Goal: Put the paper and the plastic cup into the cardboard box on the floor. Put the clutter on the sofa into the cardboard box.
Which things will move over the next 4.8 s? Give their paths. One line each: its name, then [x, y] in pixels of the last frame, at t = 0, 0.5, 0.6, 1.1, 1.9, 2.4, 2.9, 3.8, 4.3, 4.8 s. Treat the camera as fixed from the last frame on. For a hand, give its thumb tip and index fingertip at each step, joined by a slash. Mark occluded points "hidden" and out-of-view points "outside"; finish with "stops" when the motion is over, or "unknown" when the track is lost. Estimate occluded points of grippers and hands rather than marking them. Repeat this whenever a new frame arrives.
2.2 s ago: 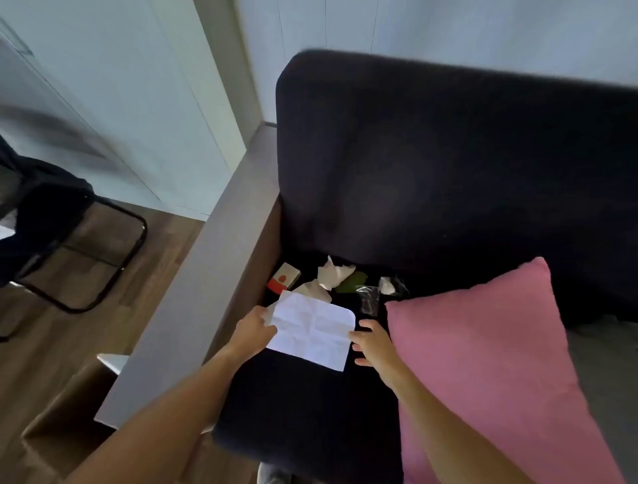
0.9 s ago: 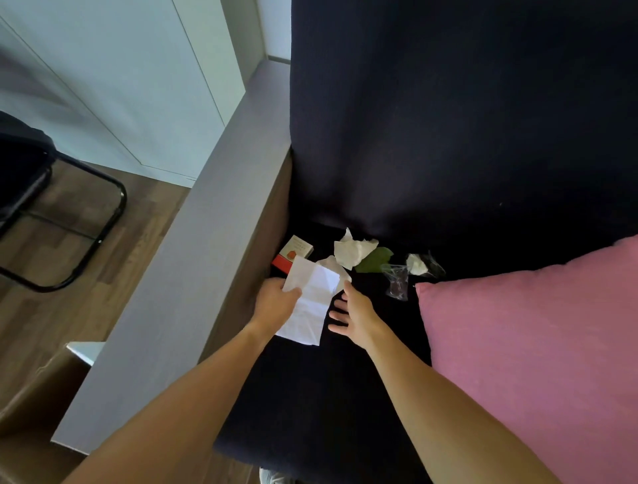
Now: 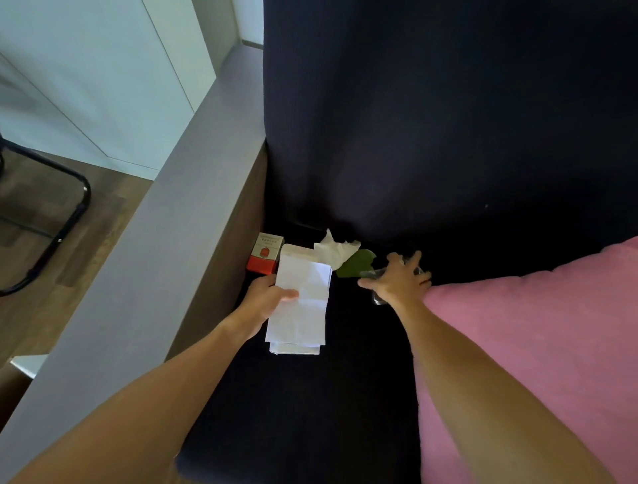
white paper sheets: [300, 301] [302, 300] [299, 299] [139, 305] outside outside hidden hidden hidden hidden
clear plastic cup: [378, 282] [377, 268] [372, 265] [207, 227] outside [23, 456] hidden hidden hidden hidden
small red and white carton: [264, 252] [264, 252] [264, 252] [264, 252] [264, 252] [264, 252] [264, 252] [264, 252] [268, 245] [284, 250]
crumpled tissue and green leaf: [341, 254] [341, 254] [341, 254] [341, 254] [341, 254] [341, 254] [341, 254] [341, 254] [328, 266] [341, 281]
left hand: [296, 295]/[300, 283] [299, 292]/[303, 278] [296, 289]/[300, 275] [119, 299]/[145, 277] outside outside outside [261, 259]/[262, 246] [287, 274]/[263, 249] [297, 270]/[280, 250]
right hand: [362, 284]/[391, 259] [366, 282]/[382, 261] [361, 279]/[376, 257] [205, 252]/[210, 208] outside outside/[29, 442] outside [330, 253]/[337, 239] [321, 270]/[335, 251] [345, 276]/[344, 266]

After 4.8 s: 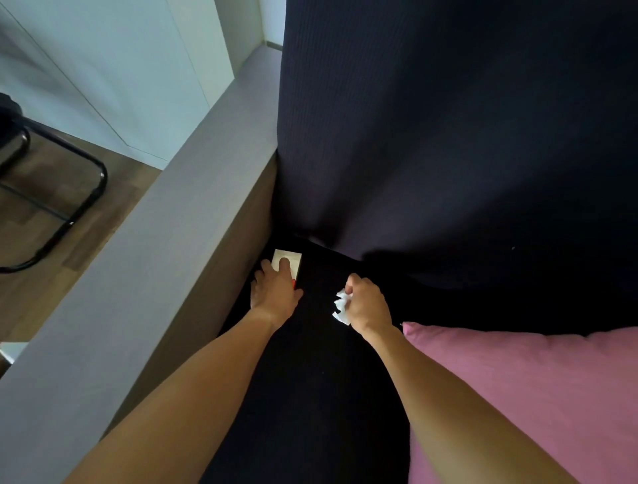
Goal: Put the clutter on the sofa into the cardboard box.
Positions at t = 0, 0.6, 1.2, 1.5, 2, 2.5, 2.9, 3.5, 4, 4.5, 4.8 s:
small red and white carton: [286, 266] [273, 248] outside outside outside hidden hidden hidden hidden hidden hidden
crumpled tissue and green leaf: [343, 306] [311, 274] outside outside hidden hidden hidden hidden hidden hidden hidden
left hand: [298, 289]/[282, 266] [268, 267]/[264, 243] outside outside outside outside outside outside outside outside outside
right hand: [348, 303]/[348, 291] [317, 264]/[313, 249] outside outside outside outside outside outside outside outside outside

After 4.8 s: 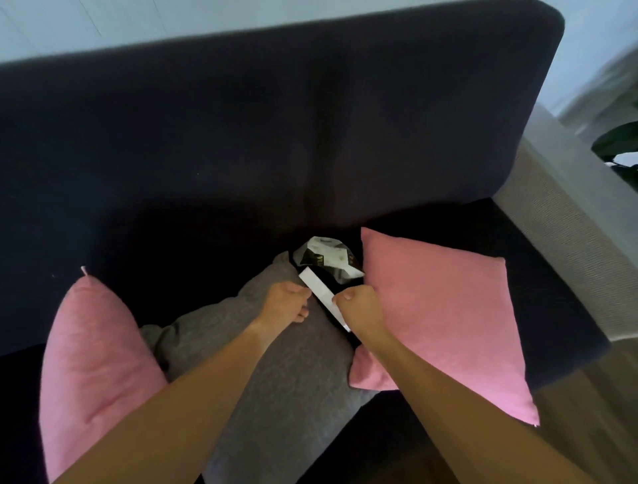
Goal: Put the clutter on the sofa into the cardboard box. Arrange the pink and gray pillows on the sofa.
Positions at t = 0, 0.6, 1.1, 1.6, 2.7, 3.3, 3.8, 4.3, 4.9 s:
long white plastic tray: [324, 297] [280, 287] [258, 278] [28, 338] hidden outside hidden hidden hidden
crumpled black and white wrapper: [330, 257] [330, 257] [297, 254] [58, 287] outside outside hidden hidden hidden
pink pillow: [100, 379] [100, 379] [100, 379] [100, 379] [100, 379] [100, 379] [100, 379] [100, 379] outside
left hand: [309, 290]/[307, 293] [283, 281]/[275, 273] [261, 275]/[254, 262] [5, 339]/[22, 334] unknown
right hand: [344, 301]/[343, 314] [336, 299]/[325, 290] [316, 282]/[311, 259] [53, 383]/outside unknown

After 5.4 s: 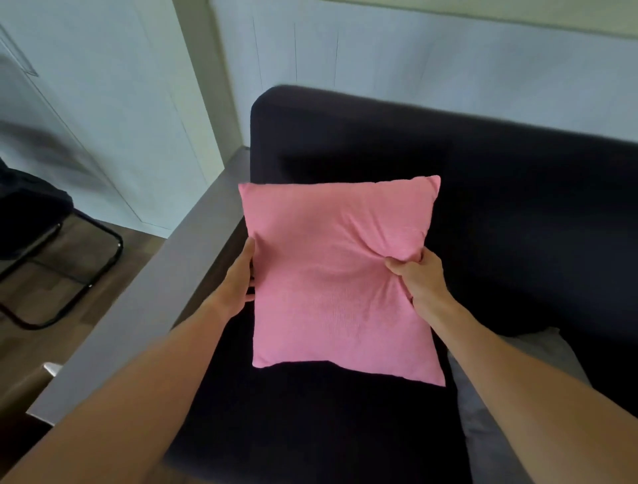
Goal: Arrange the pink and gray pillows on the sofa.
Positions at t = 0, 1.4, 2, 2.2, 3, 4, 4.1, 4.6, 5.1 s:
pink pillow: [339, 277] [326, 261] [327, 256] stops
gray pillow: [518, 409] [518, 409] [518, 409] [518, 409] [529, 438] [521, 310] [519, 308] [497, 301] [479, 294]
left hand: [254, 235]/[265, 256] [276, 235]/[280, 235] [290, 230]/[272, 227] [318, 244]/[293, 239] [513, 369]/[475, 372] [502, 293]/[488, 269] [503, 292]/[491, 267] [488, 274]/[461, 255] [592, 314]/[601, 310]
right hand: [383, 260]/[394, 245] [367, 274]/[388, 253] [377, 276]/[391, 254] [398, 279]/[408, 259] [574, 378]/[587, 373] outside/[627, 319] [635, 317]/[625, 318] [612, 307]/[605, 309] outside

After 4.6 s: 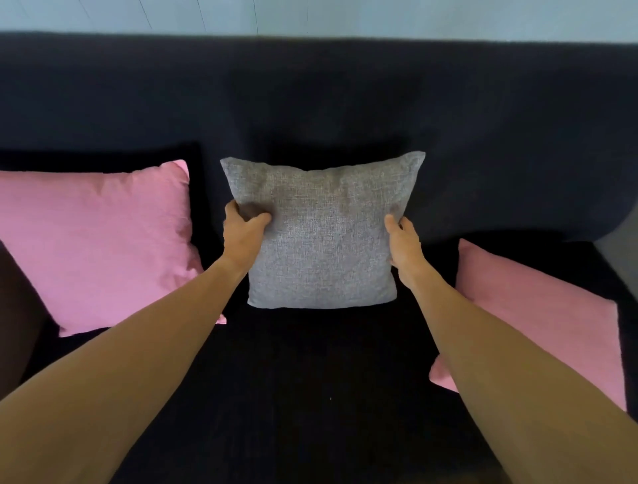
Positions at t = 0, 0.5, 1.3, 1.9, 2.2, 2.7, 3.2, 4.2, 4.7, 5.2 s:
gray pillow: [322, 237] [309, 235] [309, 235] [309, 235] [309, 235] [309, 235] [309, 235] [317, 239] [336, 230] [347, 237]
pink pillow: [538, 324] [538, 324] [557, 345] [607, 287] [618, 227] [597, 215] [595, 213] [583, 215] stops
left hand: [269, 217]/[248, 204] [361, 228]/[364, 221] [486, 288]/[448, 284] [546, 243]/[501, 253] [558, 214]/[513, 211] [539, 213]/[504, 208] [533, 216]/[505, 207] [275, 192]/[220, 193] [297, 182]/[266, 181] [303, 197]/[272, 184]
right hand: [388, 214]/[395, 215] [451, 233]/[450, 232] [591, 315]/[620, 307] outside outside [634, 197]/outside [636, 196]/outside [391, 187]/[398, 189] [422, 175]/[425, 179] [433, 184]/[442, 179]

